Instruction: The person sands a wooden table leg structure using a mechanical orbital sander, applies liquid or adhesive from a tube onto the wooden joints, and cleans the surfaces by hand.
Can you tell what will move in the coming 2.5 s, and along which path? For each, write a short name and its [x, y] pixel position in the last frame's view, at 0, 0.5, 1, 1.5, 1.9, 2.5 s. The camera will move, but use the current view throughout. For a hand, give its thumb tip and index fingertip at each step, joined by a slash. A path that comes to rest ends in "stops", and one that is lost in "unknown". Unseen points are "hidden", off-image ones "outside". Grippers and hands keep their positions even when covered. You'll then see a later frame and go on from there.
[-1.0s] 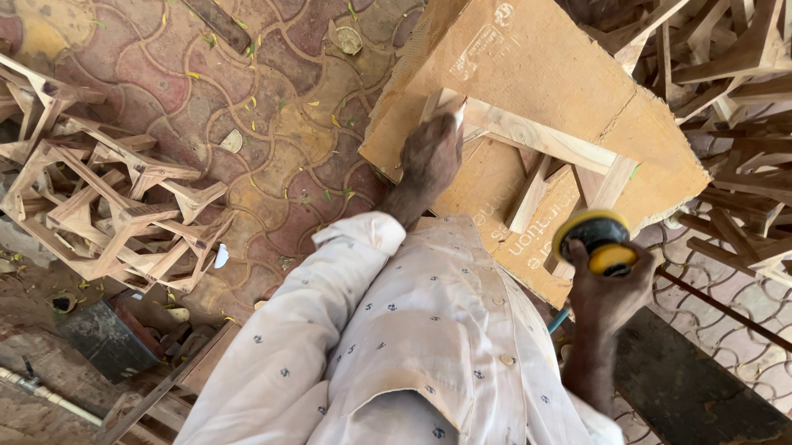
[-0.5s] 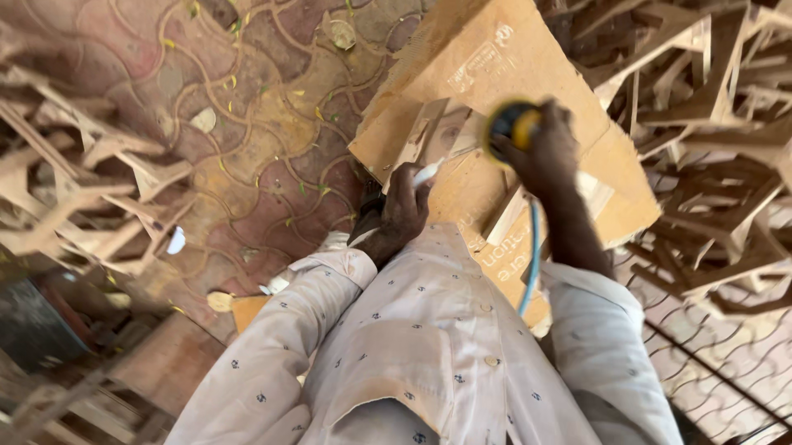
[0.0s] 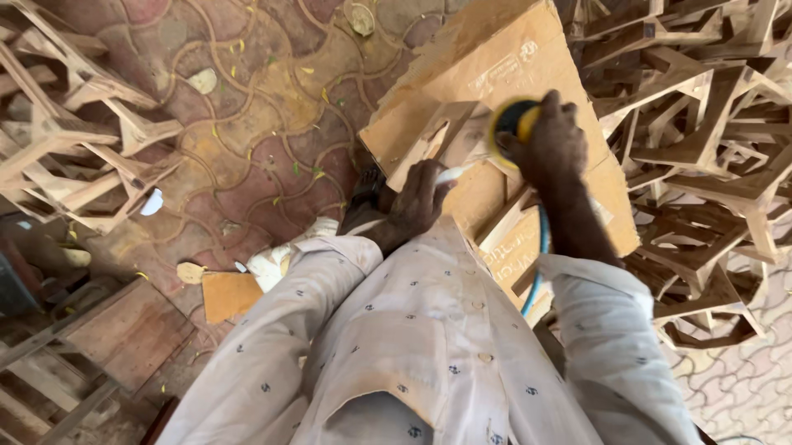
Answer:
yellow and black orbital sander: [519, 129] [504, 133] [497, 106] [495, 142] [605, 241] [604, 228]
small white adhesive tube: [449, 174] [443, 178] [441, 183] [446, 182] [456, 186] [471, 186]
left hand: [452, 186]/[442, 172] [450, 186]/[437, 167] [446, 188]/[438, 173] [449, 189]/[443, 171] [462, 196]/[454, 180] [477, 194]/[470, 182]
right hand: [499, 143]/[546, 107] [487, 146]/[531, 112] [476, 110]/[526, 86] [476, 155]/[527, 125] [590, 236]/[644, 235] [589, 227]/[642, 222]

